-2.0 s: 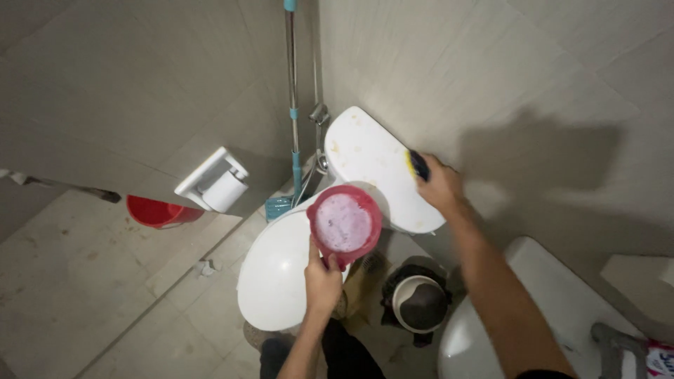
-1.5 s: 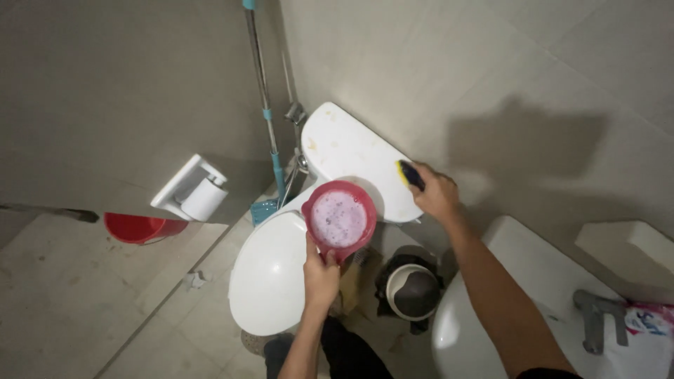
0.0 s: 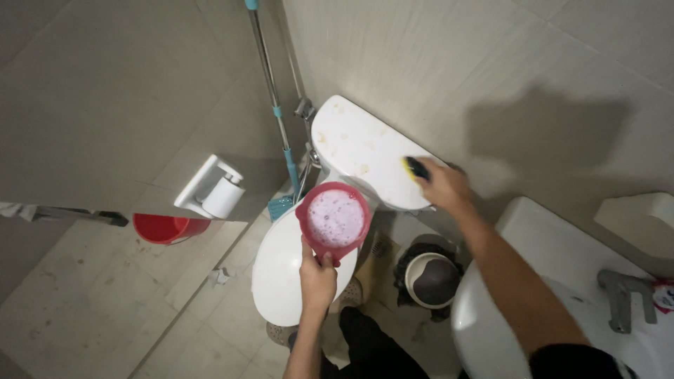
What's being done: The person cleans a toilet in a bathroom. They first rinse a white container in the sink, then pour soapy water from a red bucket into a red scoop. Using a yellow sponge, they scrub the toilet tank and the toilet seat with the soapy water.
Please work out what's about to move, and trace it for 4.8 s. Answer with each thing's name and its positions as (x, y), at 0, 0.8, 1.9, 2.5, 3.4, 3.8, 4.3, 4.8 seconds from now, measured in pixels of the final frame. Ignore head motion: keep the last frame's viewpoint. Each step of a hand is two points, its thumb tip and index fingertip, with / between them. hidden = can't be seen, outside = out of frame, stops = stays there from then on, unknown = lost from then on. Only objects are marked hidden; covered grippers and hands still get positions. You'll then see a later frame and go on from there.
red plastic scoop: (335, 219) (323, 221) (315, 224) (319, 227) (318, 234) (328, 230) (326, 220) (327, 206)
yellow and black scrub brush: (417, 168) (396, 172) (352, 167) (383, 195) (385, 209) (403, 179) (396, 135) (373, 110)
left hand: (327, 255)/(303, 230) (320, 258)/(291, 234) (314, 261)/(286, 238) (316, 262)/(290, 238) (314, 270)/(291, 241) (322, 266)/(298, 240) (319, 257)/(293, 230) (322, 244)/(296, 221)
right hand: (418, 179)/(418, 157) (401, 183)/(398, 163) (358, 178)/(355, 157) (384, 210)/(377, 188) (376, 219)/(366, 204) (410, 192)/(410, 168) (399, 144)/(406, 132) (378, 121)/(385, 109)

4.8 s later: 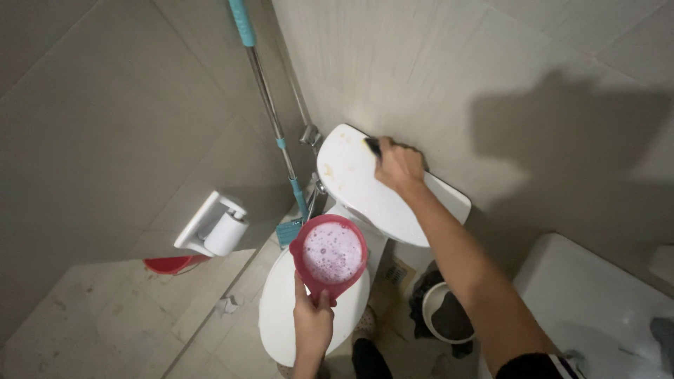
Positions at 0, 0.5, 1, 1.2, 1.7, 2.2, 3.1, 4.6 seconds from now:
red plastic scoop: (330, 253) (324, 246) (325, 235) (327, 232) (325, 231) (322, 234) (308, 229) (304, 235)
yellow and black scrub brush: (375, 148) (361, 182) (366, 178) (373, 139) (383, 143) (387, 143) (326, 157) (348, 176)
left hand: (325, 294)/(298, 269) (324, 283)/(294, 261) (326, 277)/(293, 256) (326, 272)/(293, 251) (326, 269)/(292, 250) (324, 271)/(291, 252) (311, 266)/(277, 250) (305, 273)/(270, 258)
right hand: (381, 160)/(387, 147) (374, 195)/(372, 175) (370, 184)/(370, 170) (377, 150)/(385, 136) (387, 153)/(393, 137) (385, 150)/(391, 133) (330, 163)/(332, 150) (344, 182)/(350, 167)

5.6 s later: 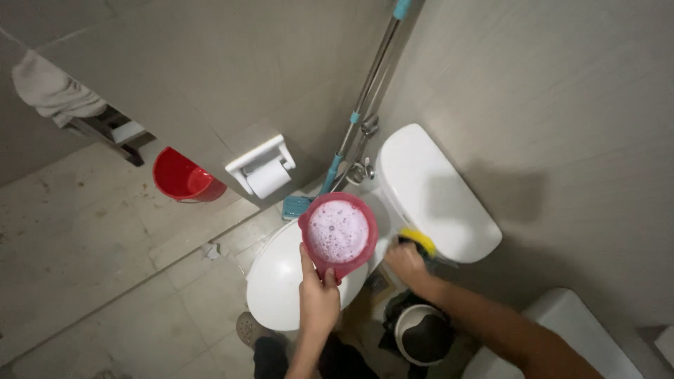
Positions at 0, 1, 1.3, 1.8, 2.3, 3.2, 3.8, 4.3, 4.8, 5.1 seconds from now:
red plastic scoop: (338, 232) (329, 223) (327, 224) (329, 227) (347, 262) (354, 307) (362, 285) (361, 296) (364, 304) (364, 304)
yellow and black scrub brush: (415, 243) (395, 191) (390, 197) (392, 204) (371, 255) (361, 291) (425, 262) (444, 277) (471, 275) (431, 269)
left hand: (329, 273)/(299, 245) (318, 264)/(289, 237) (318, 263)/(288, 236) (319, 264)/(290, 236) (323, 280)/(314, 249) (332, 316)/(329, 286) (343, 295)/(336, 277) (344, 301)/(337, 277) (421, 273)/(447, 268) (424, 268)/(444, 264)
right hand: (395, 255)/(397, 248) (372, 199)/(374, 198) (366, 199)/(370, 200) (393, 216)/(398, 199) (370, 263)/(380, 245) (359, 311)/(366, 296) (420, 278)/(425, 267) (435, 278)/(450, 278) (477, 276)/(477, 274) (442, 267)/(444, 265)

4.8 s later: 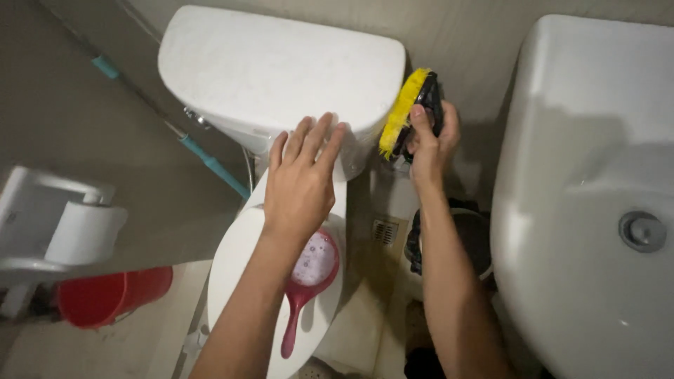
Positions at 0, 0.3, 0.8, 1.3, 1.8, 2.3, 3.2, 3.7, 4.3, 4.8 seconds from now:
yellow and black scrub brush: (412, 114) (386, 154) (380, 169) (368, 181) (369, 159) (415, 131) (376, 178) (357, 178) (351, 185) (333, 174)
left hand: (321, 163)/(339, 125) (315, 153)/(332, 124) (315, 148)/(328, 122) (311, 144)/(326, 121) (310, 141)/(326, 117) (320, 141)/(332, 126) (328, 145)/(339, 132) (300, 160)/(323, 128) (285, 233)/(289, 206) (283, 233)/(284, 210)
right hand: (416, 107)/(421, 107) (392, 141)/(398, 137) (384, 159)/(390, 156) (375, 175)/(381, 169) (370, 166)/(381, 160) (419, 129)/(433, 122) (382, 169)/(393, 163) (356, 190)/(358, 182) (352, 199)/(337, 189) (336, 187)/(316, 181)

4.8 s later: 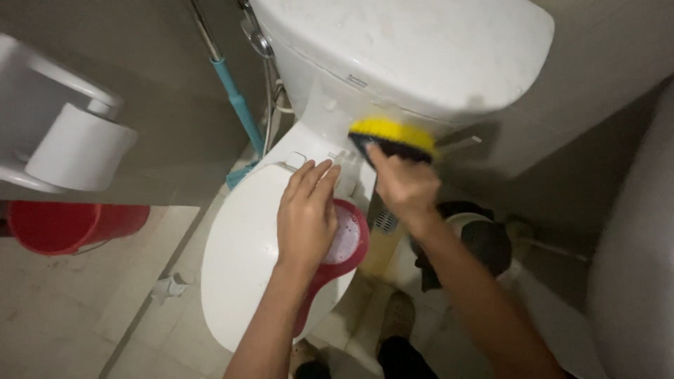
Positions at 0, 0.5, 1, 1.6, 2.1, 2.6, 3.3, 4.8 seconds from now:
yellow and black scrub brush: (392, 141) (419, 122) (407, 138) (350, 132) (366, 147) (388, 151) (386, 131) (372, 144)
left hand: (324, 195)/(334, 168) (330, 194)/(339, 170) (332, 189)/(338, 166) (314, 201)/(320, 178) (312, 198)/(315, 177) (313, 198)/(315, 178) (299, 205)/(299, 172) (292, 245)/(287, 215)
right hand: (388, 157)/(372, 144) (414, 154)/(400, 125) (401, 161)/(390, 142) (347, 158)/(333, 129) (361, 166)/(349, 148) (386, 174)/(370, 150) (378, 159)/(362, 127) (369, 151)/(364, 144)

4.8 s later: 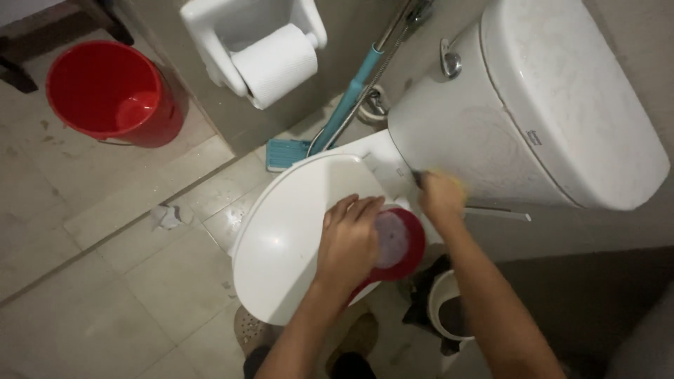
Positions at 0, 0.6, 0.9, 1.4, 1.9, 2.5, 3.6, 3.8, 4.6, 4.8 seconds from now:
red plastic scoop: (393, 242) (388, 251) (393, 246) (460, 174) stops
yellow and black scrub brush: (434, 181) (378, 236) (367, 231) (385, 229) (426, 133) (409, 137) (388, 152) (399, 125) (393, 122) (428, 99)
left hand: (369, 228)/(378, 201) (357, 267)/(343, 232) (350, 276)/(337, 234) (390, 231)/(384, 241) (415, 121)/(416, 139) (395, 122)/(400, 136) (385, 135)/(384, 143) (387, 110)/(390, 123) (386, 104)/(382, 115) (422, 84)/(414, 95)
right hand: (429, 185)/(426, 178) (378, 248)/(387, 227) (359, 242)/(368, 227) (390, 251)/(384, 237) (416, 248)/(430, 229) (434, 204)/(439, 188) (452, 217)/(452, 207) (451, 213)/(451, 203) (442, 214)/(440, 204) (439, 219)/(436, 208)

